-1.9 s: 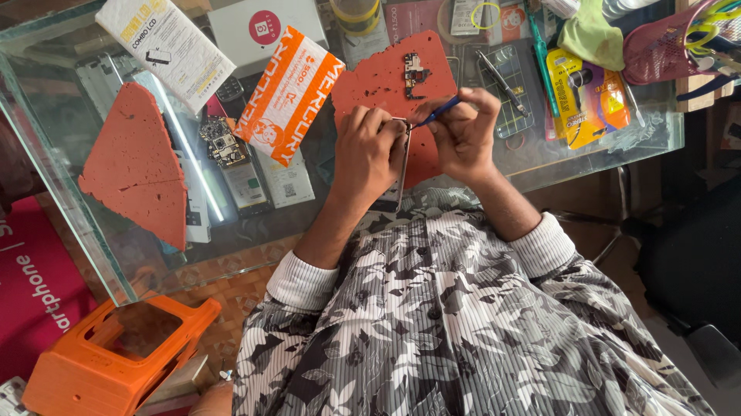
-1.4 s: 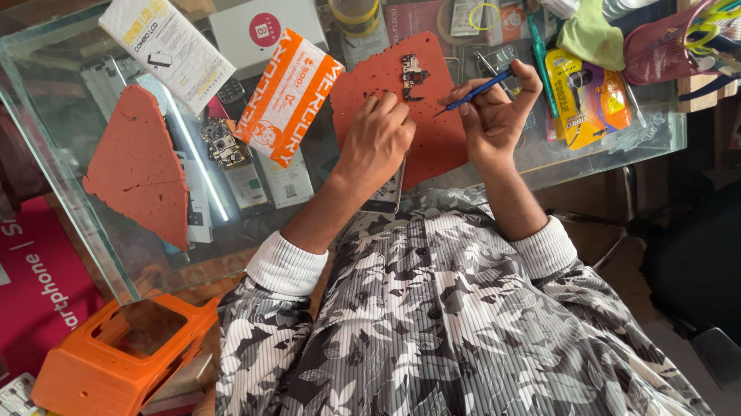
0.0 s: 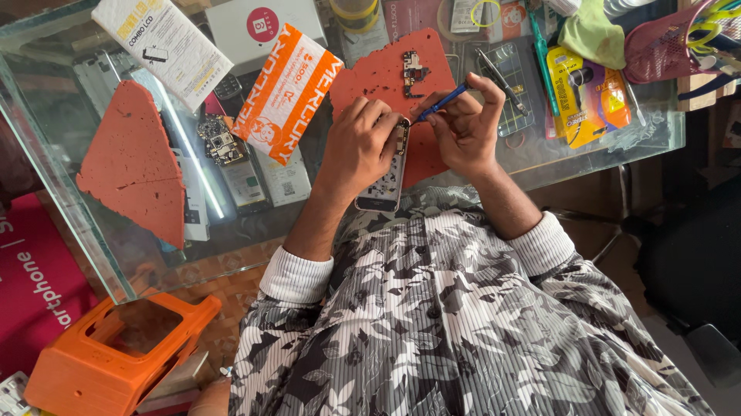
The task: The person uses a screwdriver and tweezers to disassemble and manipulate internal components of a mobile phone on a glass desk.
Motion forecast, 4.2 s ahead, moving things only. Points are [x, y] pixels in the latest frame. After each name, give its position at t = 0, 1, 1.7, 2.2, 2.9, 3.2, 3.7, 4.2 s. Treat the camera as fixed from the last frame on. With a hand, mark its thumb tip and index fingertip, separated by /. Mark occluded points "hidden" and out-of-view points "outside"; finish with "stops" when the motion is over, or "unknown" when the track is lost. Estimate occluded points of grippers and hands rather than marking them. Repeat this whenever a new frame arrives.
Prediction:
opened pink smartphone: [386, 164] [380, 155] [367, 133] [350, 115] [379, 173] [406, 185] [409, 179] [420, 176]
blue precision screwdriver: [441, 103] [466, 86] [453, 88] [463, 84] [472, 118] stops
dark metal tweezers: [501, 81] [501, 81] [501, 81] [501, 81] [506, 76] [538, 96] [560, 181] [509, 191]
left hand: [396, 132]/[396, 120] [401, 174]/[342, 136] [361, 156]/[356, 114] [349, 146]/[347, 99] [385, 179]/[340, 108] [402, 180]/[372, 110] [409, 181]/[372, 103] [417, 181]/[373, 111]
right hand: [433, 117]/[468, 77] [460, 101]/[496, 53] [455, 105]/[465, 69] [461, 102]/[468, 71] [508, 84]/[518, 79] [546, 87]/[536, 72] [540, 191]/[524, 160] [464, 182]/[482, 171]

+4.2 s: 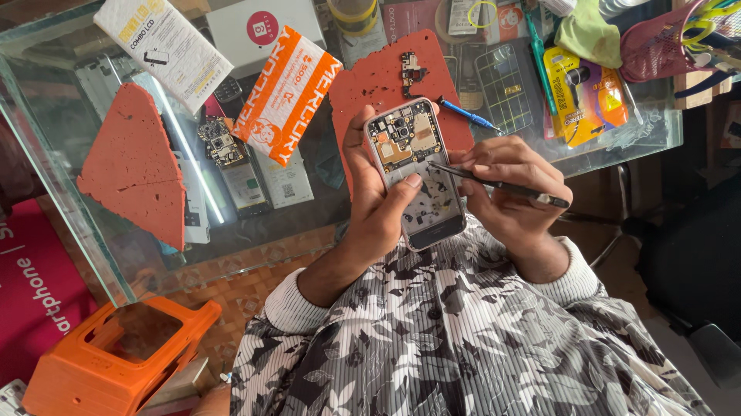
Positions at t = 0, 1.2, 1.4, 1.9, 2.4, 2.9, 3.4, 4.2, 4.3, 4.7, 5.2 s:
opened pink smartphone: [416, 173] [413, 172] [412, 171] [410, 178] [437, 185] [437, 185] [439, 187] [435, 188] [435, 188] [442, 188] [442, 189]
dark metal tweezers: [500, 185] [476, 189] [477, 189] [500, 200] [493, 212] [485, 213] [492, 207] [487, 202] [486, 202] [500, 210] [489, 220]
left hand: [412, 178]/[368, 110] [406, 171]/[372, 108] [408, 170]/[369, 111] [411, 179]/[374, 127] [432, 202]/[414, 152] [434, 203]/[418, 156] [438, 205]/[422, 158] [433, 204]/[419, 153] [433, 203]/[418, 152] [439, 208]/[424, 159] [437, 206]/[421, 158]
right hand: [459, 178]/[475, 167] [450, 182]/[476, 183] [452, 184]/[474, 183] [478, 194]/[502, 185] [456, 202]/[476, 190] [452, 200]/[463, 192] [455, 191]/[467, 185] [452, 186]/[461, 179] [452, 186]/[461, 179] [465, 195]/[476, 189] [452, 203]/[470, 196]

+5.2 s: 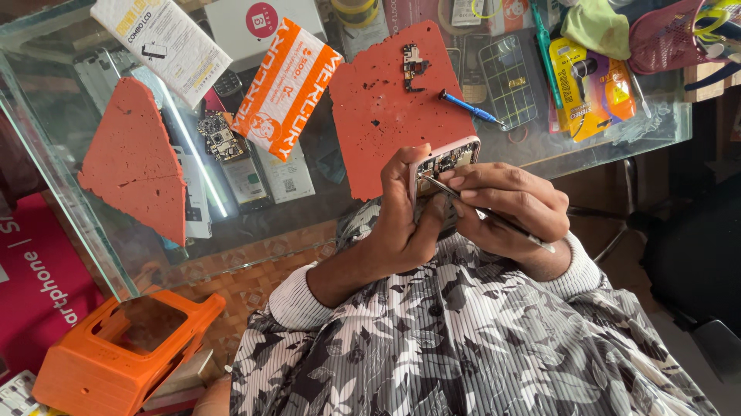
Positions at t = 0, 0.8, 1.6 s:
opened pink smartphone: [442, 183] [431, 192] [424, 197]
dark metal tweezers: [491, 214] [567, 140] [460, 94]
left hand: [438, 201]/[421, 152] [431, 189]/[409, 127] [425, 196]/[399, 127]
right hand: [453, 197]/[471, 190] [533, 117]/[532, 113] [459, 125]/[470, 116]

